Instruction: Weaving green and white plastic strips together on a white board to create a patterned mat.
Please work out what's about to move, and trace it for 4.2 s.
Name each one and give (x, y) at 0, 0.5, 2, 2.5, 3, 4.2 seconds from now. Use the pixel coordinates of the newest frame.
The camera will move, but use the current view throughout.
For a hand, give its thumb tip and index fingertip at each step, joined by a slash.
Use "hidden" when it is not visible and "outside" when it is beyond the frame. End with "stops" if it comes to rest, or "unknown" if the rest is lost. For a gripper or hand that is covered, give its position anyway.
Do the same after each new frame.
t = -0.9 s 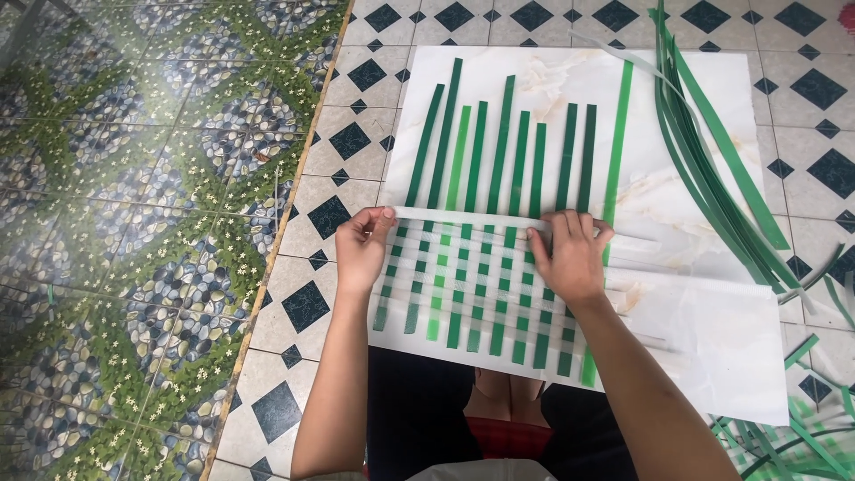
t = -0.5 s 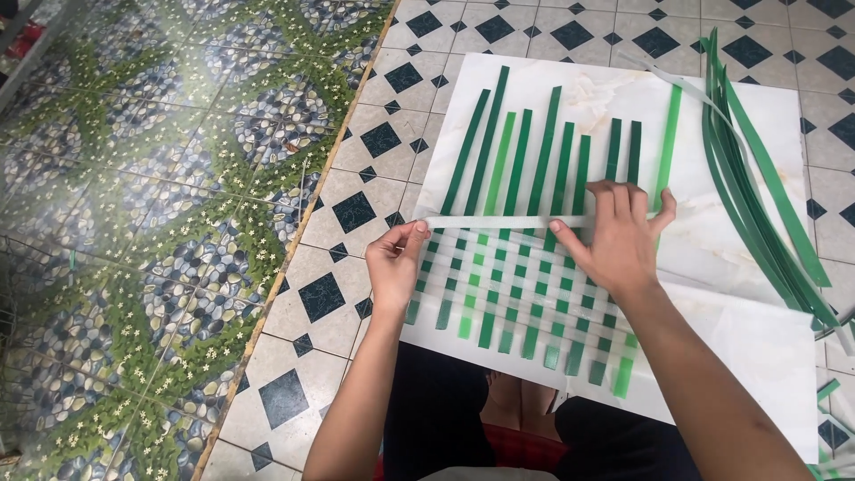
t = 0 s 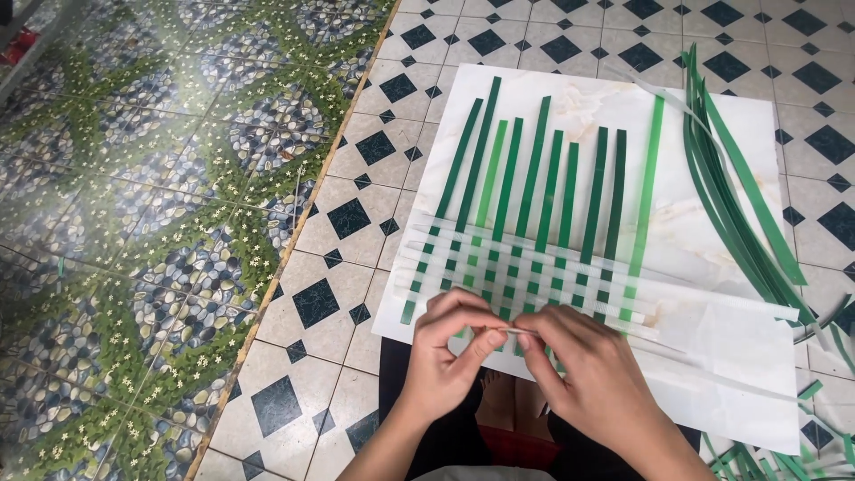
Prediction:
long translucent white plastic strip: (647, 347) (692, 360) (720, 430) (766, 449) (755, 450) (758, 289)
left hand: (505, 334)/(509, 326) (528, 405)/(535, 405) outside (589, 455)/(578, 448) (575, 404)/(570, 409) (585, 256)/(608, 223)
right hand: (521, 341)/(513, 330) (560, 425)/(544, 412) outside (596, 458)/(629, 466) (599, 429)/(614, 446) (631, 250)/(657, 254)

